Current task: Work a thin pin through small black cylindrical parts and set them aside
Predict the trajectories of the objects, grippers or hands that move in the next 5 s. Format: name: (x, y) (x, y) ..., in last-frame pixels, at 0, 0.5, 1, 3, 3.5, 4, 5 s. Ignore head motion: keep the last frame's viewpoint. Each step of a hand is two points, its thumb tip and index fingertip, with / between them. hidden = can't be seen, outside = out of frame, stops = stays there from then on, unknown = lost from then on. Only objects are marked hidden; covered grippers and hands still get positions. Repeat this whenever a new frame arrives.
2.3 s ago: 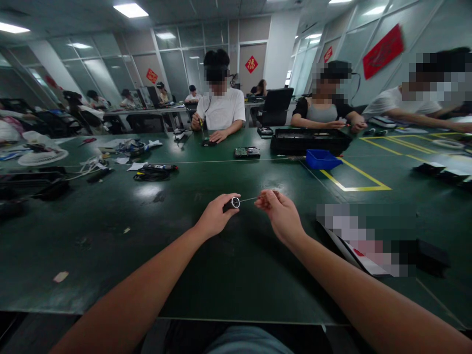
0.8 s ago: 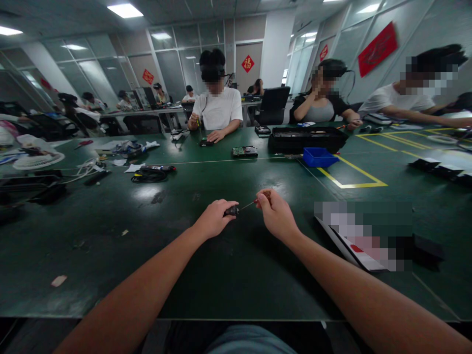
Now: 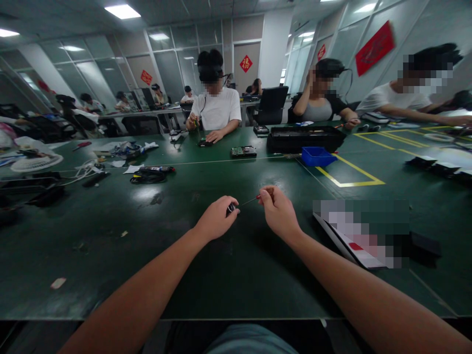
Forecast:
small black cylindrical part: hidden hidden hidden hidden hidden (59, 209) (228, 209)
left hand: (238, 209)/(239, 205) (238, 214)/(236, 214) (236, 221)/(235, 217) unknown

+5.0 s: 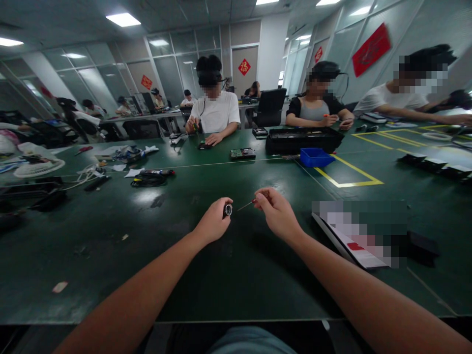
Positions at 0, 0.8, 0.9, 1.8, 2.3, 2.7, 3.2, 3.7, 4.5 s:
small black cylindrical part: (227, 210) (227, 205) (227, 206) (228, 208) (230, 207) (230, 210) (231, 212) (223, 201) (236, 210)
small metal ring: (229, 209) (231, 204) (231, 205) (232, 207) (235, 206) (235, 209) (236, 212) (242, 213) (243, 212)
left hand: (229, 215)/(234, 202) (232, 211)/(234, 199) (232, 211)/(234, 199) (233, 214)/(236, 201) (235, 212)/(238, 199) (234, 216)/(237, 204) (235, 218)/(238, 205) (230, 206)/(229, 195) (241, 216)/(243, 213)
right hand: (257, 194)/(254, 197) (257, 194)/(253, 193) (257, 194)/(253, 194) (258, 195)/(251, 199) (264, 187)/(258, 193) (264, 188)/(260, 194) (257, 194)/(255, 199) (260, 193)/(258, 198) (265, 189)/(261, 192)

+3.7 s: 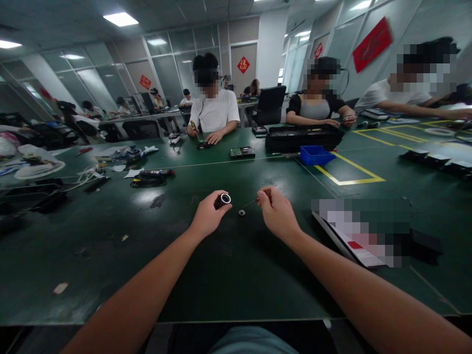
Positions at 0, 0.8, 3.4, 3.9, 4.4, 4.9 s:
small black cylindrical part: (223, 201) (236, 210) hidden hidden hidden hidden
small black cylindrical part: hidden hidden hidden hidden (47, 235) (134, 202)
left hand: (230, 205)/(229, 195) (241, 216)/(243, 212) unknown

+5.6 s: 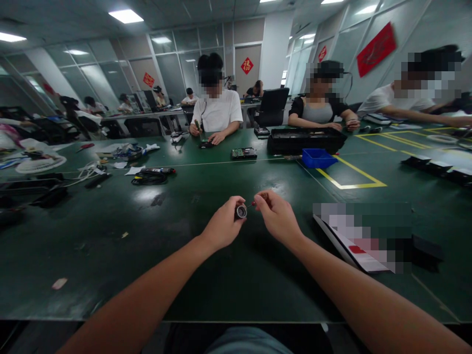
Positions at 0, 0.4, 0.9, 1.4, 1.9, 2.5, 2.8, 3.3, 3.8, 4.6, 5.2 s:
small black cylindrical part: (240, 211) (230, 207) stops
small metal ring: (242, 211) (234, 206) (235, 206) (234, 207) (233, 206) (233, 206) (232, 206) (232, 206) (234, 208) (233, 207) (235, 210)
left hand: (244, 218)/(246, 203) (234, 212)/(238, 199) (236, 213)/(240, 200) (236, 213)/(239, 200) (235, 213)/(237, 199) (234, 213)/(237, 200) (234, 213)/(237, 200) (234, 213)/(236, 200) (235, 214)/(237, 201) (233, 212)/(236, 200) (235, 215)/(239, 203)
right hand: (256, 196)/(253, 202) (265, 191)/(262, 198) (261, 193)/(257, 194) (254, 195)/(265, 210) (252, 202)/(252, 201) (254, 199)/(248, 199) (255, 196)/(248, 202) (256, 201)/(249, 199) (257, 200)/(250, 197) (263, 189)/(262, 195) (263, 191)/(260, 195)

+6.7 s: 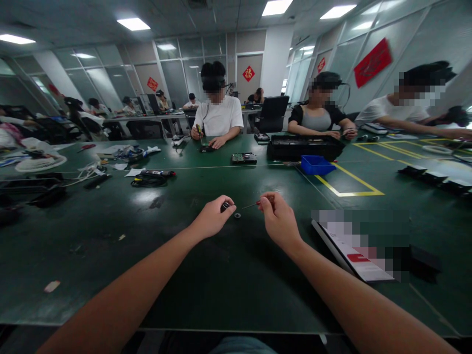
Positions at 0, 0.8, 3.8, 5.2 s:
thin metal pin tool with red handle: (253, 206) (254, 205) (249, 211) (248, 215)
small black cylindrical part: hidden hidden (38, 220) (227, 212)
left hand: (235, 206)/(234, 206) (218, 202)/(220, 203) (45, 213)/(44, 208) (229, 218)/(233, 208)
right hand: (263, 197)/(260, 200) (263, 197)/(260, 199) (257, 202)/(253, 205) (252, 204)/(252, 209)

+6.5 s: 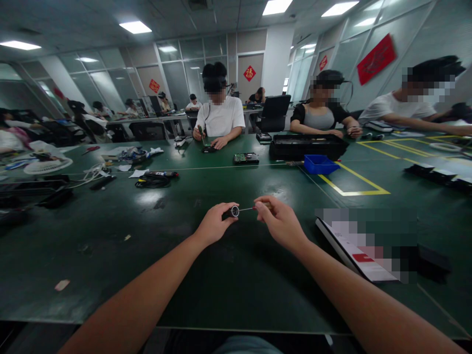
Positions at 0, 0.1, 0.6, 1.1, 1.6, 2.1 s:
right hand: (258, 204)/(253, 206) (259, 202)/(253, 206) (260, 201)/(258, 201) (272, 193)/(268, 199) (266, 195)/(262, 200) (261, 201)/(257, 207)

